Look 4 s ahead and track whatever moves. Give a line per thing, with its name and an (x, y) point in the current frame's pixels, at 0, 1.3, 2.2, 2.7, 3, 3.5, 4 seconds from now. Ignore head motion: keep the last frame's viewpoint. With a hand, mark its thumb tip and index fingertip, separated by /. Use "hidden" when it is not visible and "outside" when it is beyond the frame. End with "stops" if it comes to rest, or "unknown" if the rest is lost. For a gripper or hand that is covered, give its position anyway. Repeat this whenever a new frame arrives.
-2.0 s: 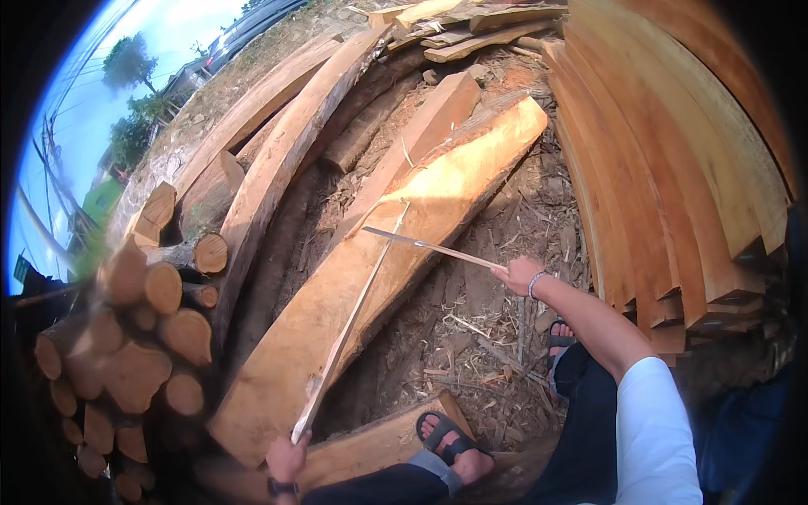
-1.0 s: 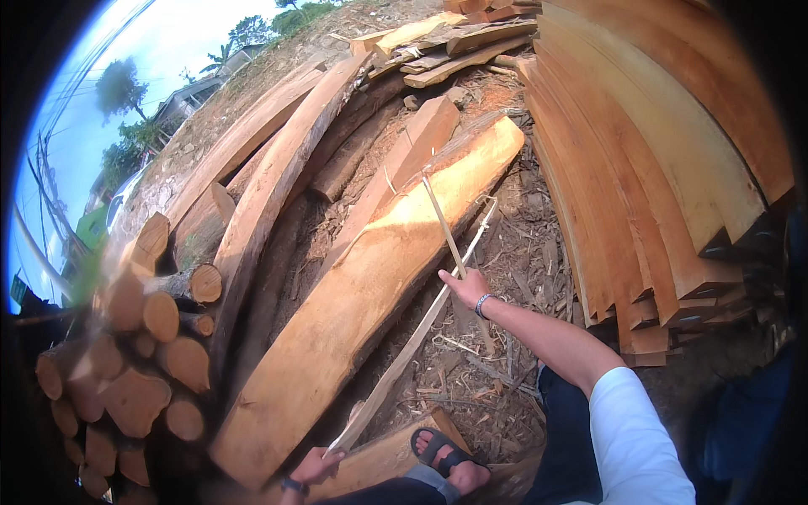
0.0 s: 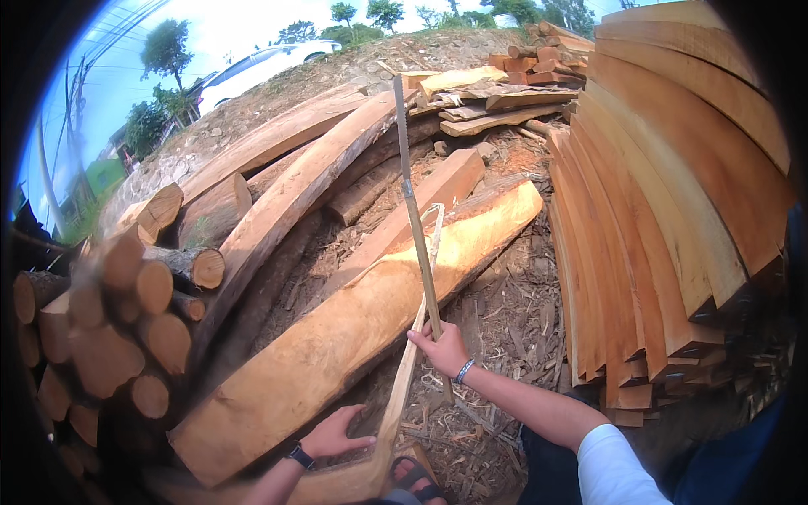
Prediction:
hand saw with wooden handle: (417, 230) (478, 194) (480, 199) (471, 201) (475, 200) (491, 193) (468, 211)
tapered wooden stick: (409, 356) (425, 381) (420, 383) (419, 391) stops
left hand: (374, 440)/(361, 406) (414, 405)/(409, 422) (409, 404)/(407, 420) (419, 412)/(416, 417) (419, 412)/(416, 420) (420, 411)/(416, 421) (420, 407)/(414, 414)
right hand: (410, 333)/(425, 341) (469, 294)/(468, 290) (466, 301)/(477, 302) (466, 300)/(466, 300) (472, 295)/(467, 288) (472, 295)/(471, 290) (467, 303)/(471, 295)

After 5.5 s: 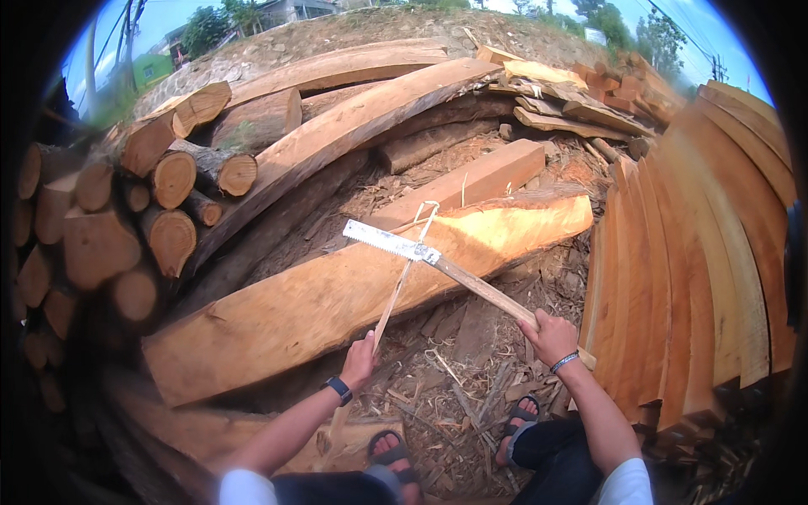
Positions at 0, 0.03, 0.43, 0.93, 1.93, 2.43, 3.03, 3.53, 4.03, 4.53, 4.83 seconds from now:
hand saw with wooden handle: (467, 279) (468, 277) (473, 280) (500, 268) (506, 262) (491, 280) (459, 334) (459, 348) (463, 355) stops
tapered wooden stick: (380, 328) (381, 329) (380, 317) (382, 268) (400, 298) (382, 312) (370, 368) (376, 382) (387, 391) (382, 385) (387, 384)
left hand: (372, 330)/(375, 357) (371, 329)/(373, 356) (370, 316)/(373, 347) (368, 282)/(375, 316) (387, 300)/(384, 334) (378, 319)/(362, 354) (371, 367)/(361, 392) (378, 381)/(372, 395) (390, 386)/(379, 399) stops
right hand: (521, 325)/(541, 329) (521, 323)/(542, 328) (524, 326)/(542, 327) (553, 298)/(561, 287) (545, 303)/(555, 291) (533, 314)/(550, 310) (494, 351)/(512, 344) (502, 380)/(523, 373) (504, 391)/(524, 386) (510, 391)/(531, 388) unknown

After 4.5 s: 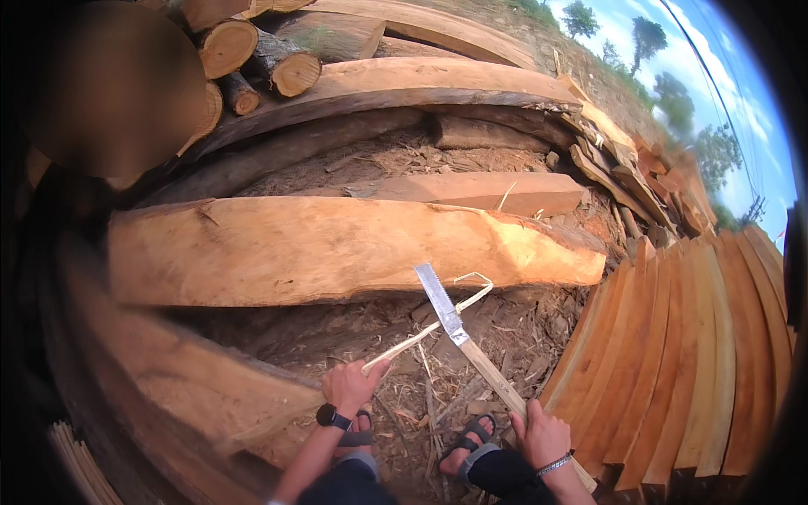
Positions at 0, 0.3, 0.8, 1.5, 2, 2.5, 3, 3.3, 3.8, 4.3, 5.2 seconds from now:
hand saw with wooden handle: (484, 365) (484, 365) (486, 364) (488, 377) (490, 373) (484, 391) (494, 370) (494, 376) (502, 375) (500, 389) (484, 395)
tapered wooden stick: (375, 362) (379, 363) (382, 370) (374, 359) (385, 363) (361, 352) (377, 362) (373, 359) (376, 360) (370, 365) (353, 367)
left hand: (386, 363)/(363, 375) (389, 365)/(366, 375) (393, 369)/(370, 379) (384, 358)/(364, 371) (396, 362)/(375, 377) (374, 350)/(355, 367) (390, 359)/(369, 373) (384, 358)/(364, 373) (388, 360)/(365, 375) (379, 363)/(357, 375) (362, 365)/(347, 380)

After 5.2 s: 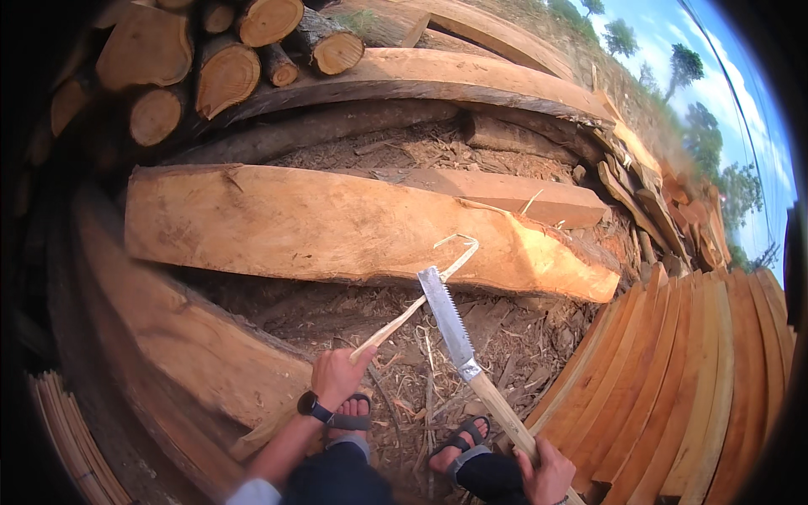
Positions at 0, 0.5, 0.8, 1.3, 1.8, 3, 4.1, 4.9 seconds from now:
hand saw with wooden handle: (489, 395) (500, 400) (506, 400) (495, 402) (479, 399) (541, 233) (539, 275) (500, 211)
tapered wooden stick: (362, 350) (361, 351) (359, 351) (361, 350) (361, 346) (282, 232) (511, 262) (485, 250)
left hand: (372, 349)/(353, 363) (371, 352)/(353, 365) (366, 353)/(351, 373) (370, 352)/(353, 369) (372, 346)/(354, 362) (428, 284)/(405, 273) (422, 395)/(434, 384) (517, 309)/(489, 261)
right hand: (523, 453)/(536, 440) (536, 455)/(550, 437) (549, 454)/(565, 435) (531, 457)/(543, 452) (520, 456)/(533, 449) (507, 324)/(519, 324) (484, 327)/(504, 322) (451, 337)/(471, 318)

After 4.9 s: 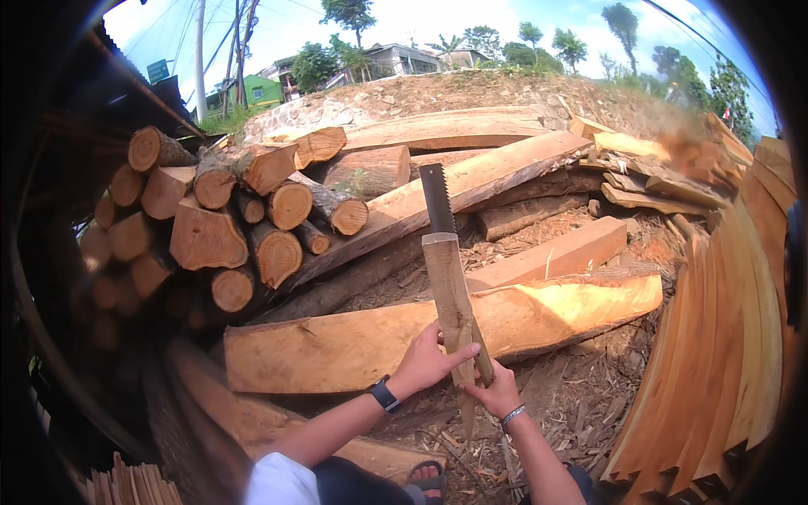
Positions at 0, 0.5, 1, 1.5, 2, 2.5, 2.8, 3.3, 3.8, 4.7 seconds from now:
hand saw with wooden handle: (466, 293) (430, 316) (530, 333) (529, 350) (521, 356) (582, 366) (540, 449) (519, 462) (519, 459) (533, 443)
tapered wooden stick: (456, 322) (375, 362) (329, 345) (323, 352) (306, 325) (470, 295) (490, 297) (520, 297) (514, 294) (533, 296)
left hand: (475, 348)/(457, 327) (408, 374)/(402, 366) (313, 327)/(325, 325) (259, 350)/(276, 335) (238, 293)/(257, 288) (479, 278)/(478, 283) (498, 276)/(494, 281) (537, 281)/(531, 288) (530, 276)/(525, 285) (551, 285)/(544, 289)
right hand: (462, 387)/(476, 371) (439, 399)/(454, 382) (519, 395)/(524, 396) (525, 402)/(529, 405) (523, 403)/(528, 404) (563, 408)/(562, 412) (528, 464)/(529, 469) (514, 478)/(523, 475) (514, 473)/(521, 473) (517, 468)/(527, 466)

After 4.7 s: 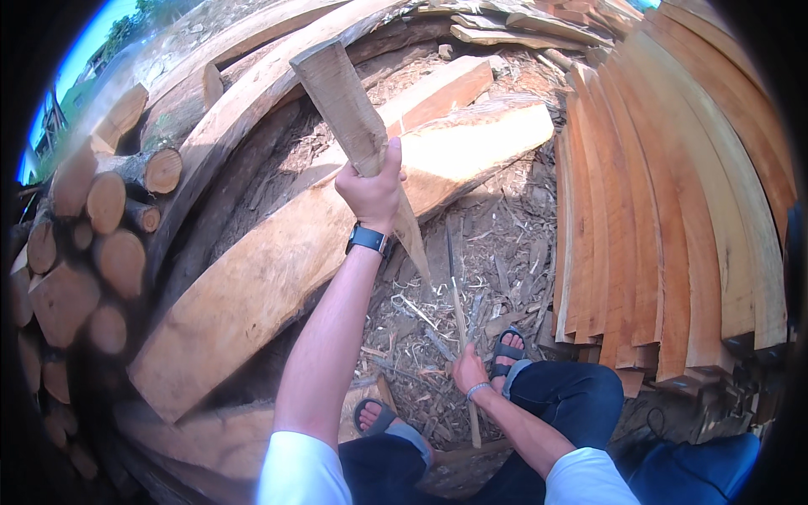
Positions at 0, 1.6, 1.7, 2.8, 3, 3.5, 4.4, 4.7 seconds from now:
hand saw with wooden handle: (462, 326) (466, 324) (465, 321) (457, 356) (460, 331) (461, 362) (457, 337) (456, 362)
tapered wooden stick: (374, 164) (363, 167) (362, 167) (362, 166) (356, 169) (365, 163) (355, 166) (361, 169)
left hand: (395, 140)/(389, 149) (383, 142)/(379, 154) stops
right hand: (458, 360)/(469, 353) (463, 371)/(470, 362) (462, 371)/(470, 362) (461, 376)/(468, 367) (461, 371)/(469, 361) (462, 380)/(470, 372) (460, 379)/(468, 369) (459, 389)/(466, 380)

